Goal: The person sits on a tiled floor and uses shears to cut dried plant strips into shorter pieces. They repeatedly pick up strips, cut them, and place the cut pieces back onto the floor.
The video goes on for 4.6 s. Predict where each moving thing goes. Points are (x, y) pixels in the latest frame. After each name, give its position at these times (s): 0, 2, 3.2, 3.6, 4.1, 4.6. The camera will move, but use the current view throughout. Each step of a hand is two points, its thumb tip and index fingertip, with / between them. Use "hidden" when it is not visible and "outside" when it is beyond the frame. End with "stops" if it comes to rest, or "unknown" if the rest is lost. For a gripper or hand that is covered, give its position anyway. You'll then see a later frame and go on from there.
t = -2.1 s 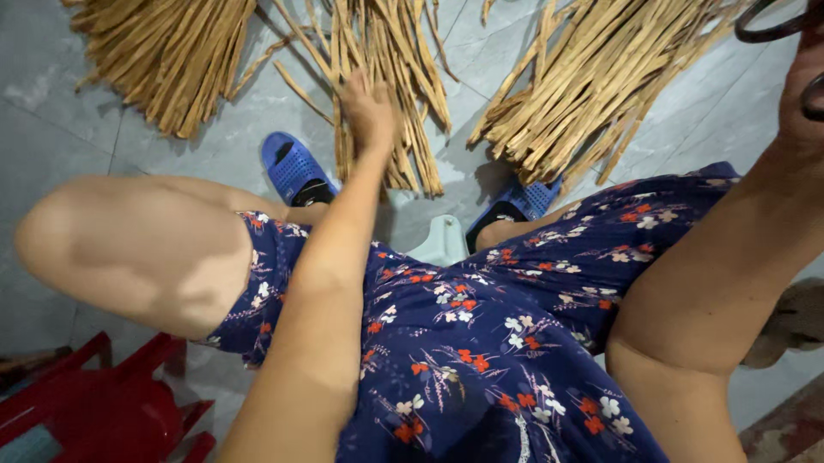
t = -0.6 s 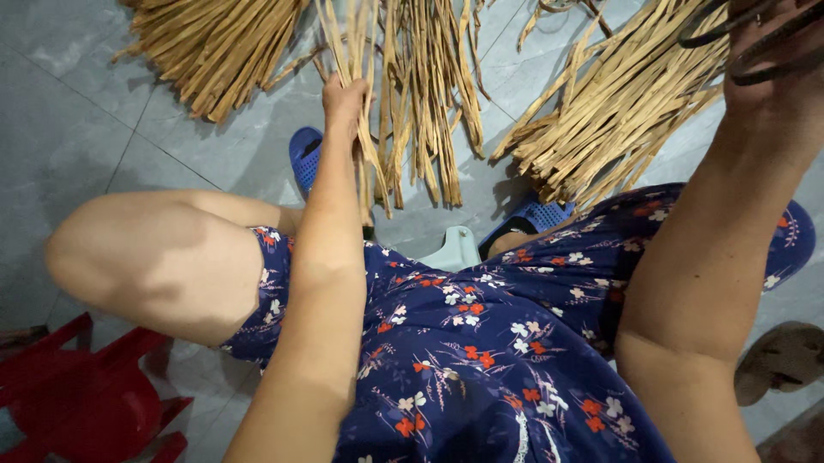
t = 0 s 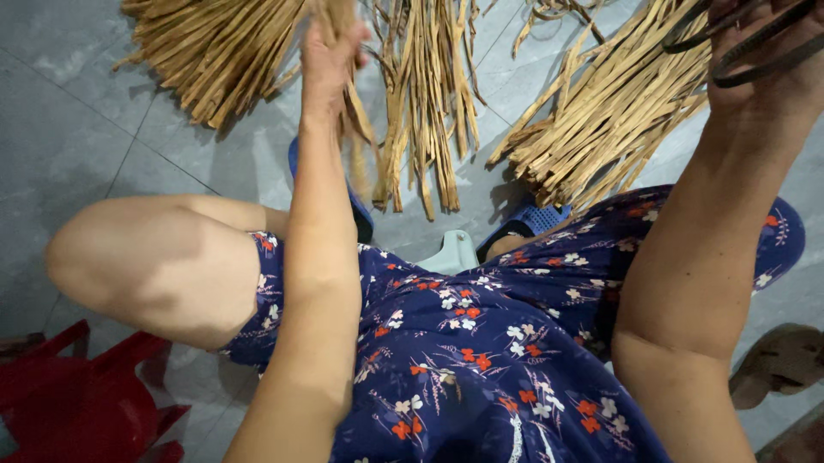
black metal shears: (747, 36) (602, 13) (556, 47) (531, 51) (507, 66) (461, 69)
bunch of dried plant strips: (345, 64) outside (382, 44) (392, 45) (372, 44) outside
left hand: (358, 22)/(349, 9) outside (373, 12)/outside (383, 15)/outside outside outside
right hand: outside/(779, 19) outside (509, 63)/(527, 12) (485, 78)/(506, 27) (467, 122)/(472, 83) (419, 119)/(439, 74)

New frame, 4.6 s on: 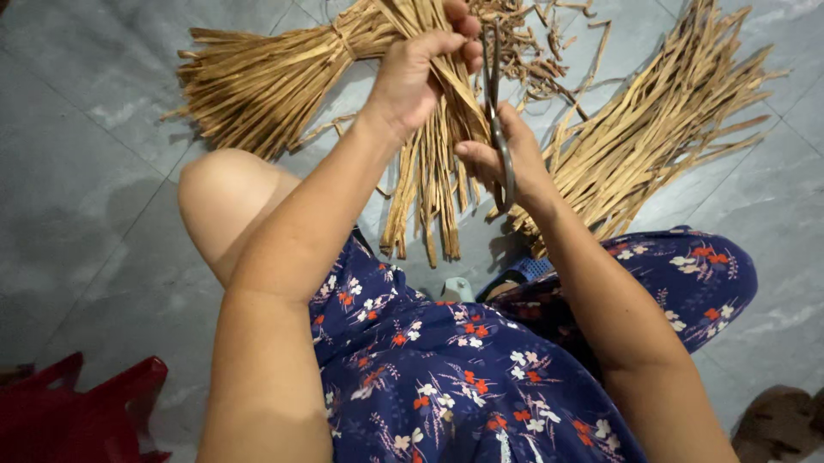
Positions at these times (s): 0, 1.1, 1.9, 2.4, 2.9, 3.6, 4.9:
black metal shears: (494, 116) (554, 103) (603, 65) (626, 59) (680, 62) (539, 87) (537, 85)
bunch of dried plant strips: (440, 58) (394, 41) (474, 98) (478, 98) (459, 85) (410, 43) (428, 60)
left hand: (456, 39)/(464, 17) outside (508, 106)/(500, 92) (513, 98)/(507, 91) (471, 79)/(463, 94) (432, 36)/(427, 51) (446, 64)/(447, 59)
right hand: (459, 148)/(475, 120) (522, 109)/(534, 96) (566, 64)/(596, 29) (592, 55)/(623, 28) (673, 29)/(692, 20) (505, 111)/(525, 81) (501, 116)/(537, 74)

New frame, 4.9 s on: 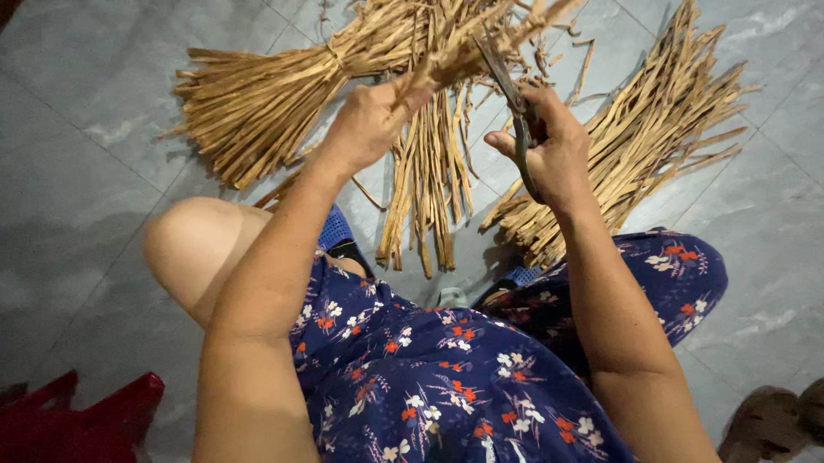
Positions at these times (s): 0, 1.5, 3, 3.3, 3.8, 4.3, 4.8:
black metal shears: (518, 109) (599, 135) (597, 114) (610, 122) (647, 122) (646, 114) (611, 113)
bunch of dried plant strips: (412, 87) (427, 58) (432, 97) (421, 87) (421, 81) (411, 79) (425, 121)
left hand: (429, 92)/(430, 86) (422, 86)/(420, 96) (438, 126)/(442, 94) (425, 112)/(419, 86) (404, 108)/(376, 104) (397, 111)/(357, 113) (409, 142)/(381, 139)
right hand: (484, 139)/(517, 98) (562, 152)/(579, 129) (562, 132)/(577, 113) (575, 135)/(585, 124) (632, 127)/(627, 112) (623, 115)/(615, 113) (603, 126)/(581, 105)

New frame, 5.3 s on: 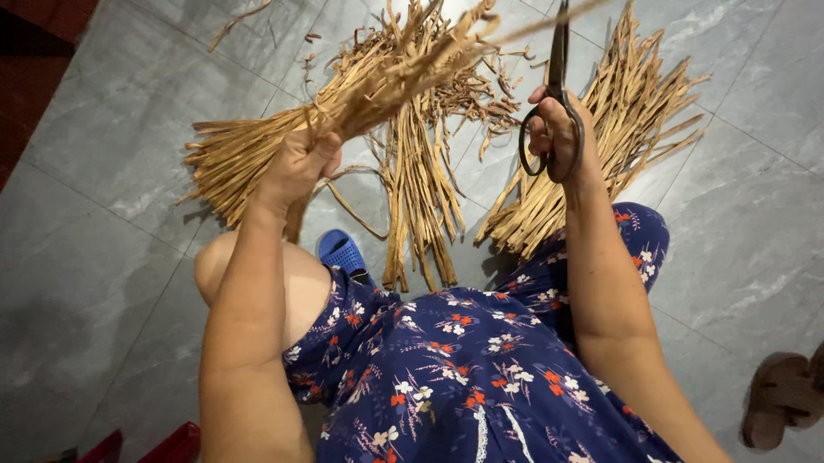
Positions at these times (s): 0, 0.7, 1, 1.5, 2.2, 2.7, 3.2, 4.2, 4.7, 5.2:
black metal shears: (555, 96) (529, 78) (546, 79) (563, 78) (417, 162) (540, 124) (607, 123) (739, 122) (686, 112) (672, 101)
bunch of dried plant strips: (360, 109) (350, 110) (336, 103) (327, 101) (395, 151) (512, 140) (612, 165) hidden hidden hidden
bunch of dried plant strips: hidden hidden hidden hidden hidden hidden hidden hidden (410, 186) (384, 183)
left hand: (334, 136)/(342, 156) (333, 127)/(367, 140) (317, 114)/(352, 125) (311, 108)/(346, 122) (353, 74)/(391, 84) (510, 189)/(490, 119) (622, 170)/(612, 127) (525, 198)/(514, 178) (436, 221)/(395, 199) (398, 199)/(391, 196)
right hand: (540, 101)/(536, 100) (516, 72)/(505, 76) (516, 80)/(531, 72) (536, 78)/(544, 71) (389, 181)/(403, 146) (510, 109)/(530, 82) unknown

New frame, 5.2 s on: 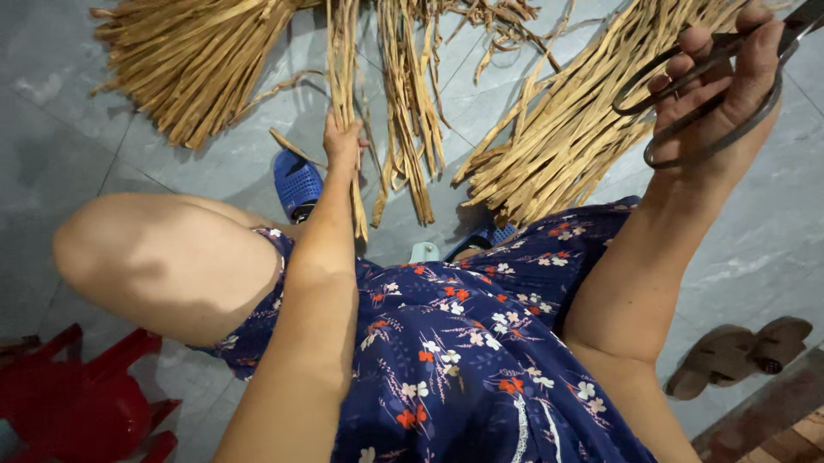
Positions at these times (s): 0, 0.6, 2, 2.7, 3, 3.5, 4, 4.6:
black metal shears: (721, 75) (684, 53) (429, 89) (437, 101) (420, 90) (547, 50) (454, 102) (429, 111)
bunch of dried plant strips: (344, 96) (315, 80) (315, 147) (342, 136) (337, 125) (255, 87) (256, 113) (333, 113)
left hand: (359, 120)/(352, 115) (331, 91)/(303, 73) (322, 122)/(321, 118) (366, 107)/(370, 101) (369, 109)/(366, 108) (247, 22)/(251, 23) (202, 19)/(219, 22) (307, 37)/(321, 24)
right hand: (771, 46)/(736, 45) (716, 8)/(689, 12) (390, 120)/(404, 93) (399, 115)/(424, 75) (398, 116)/(415, 85) (517, 61)/(536, 44) (436, 101)/(451, 77) (384, 129)/(406, 103)

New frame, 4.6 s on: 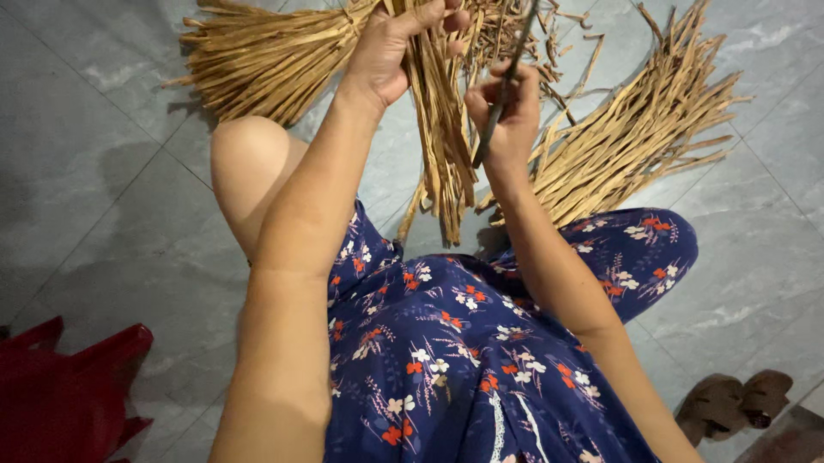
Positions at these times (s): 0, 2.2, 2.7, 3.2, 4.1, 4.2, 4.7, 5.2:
black metal shears: (506, 84) (481, 76) (605, 87) (596, 86) (595, 66) (562, 78) (555, 88) (586, 97)
bunch of dried plant strips: (431, 71) (448, 76) (431, 50) (413, 25) (417, 26) (420, 30) (385, 16) (380, 54)
left hand: (434, 3)/outside (461, 33)/(473, 32) unknown
right hand: (466, 94)/(487, 75) (448, 88)/(465, 54) (591, 67)/(588, 64) (571, 70)/(586, 58) (551, 65)/(577, 40) (519, 91)/(545, 61) (530, 98)/(538, 83) (563, 90)/(572, 87)

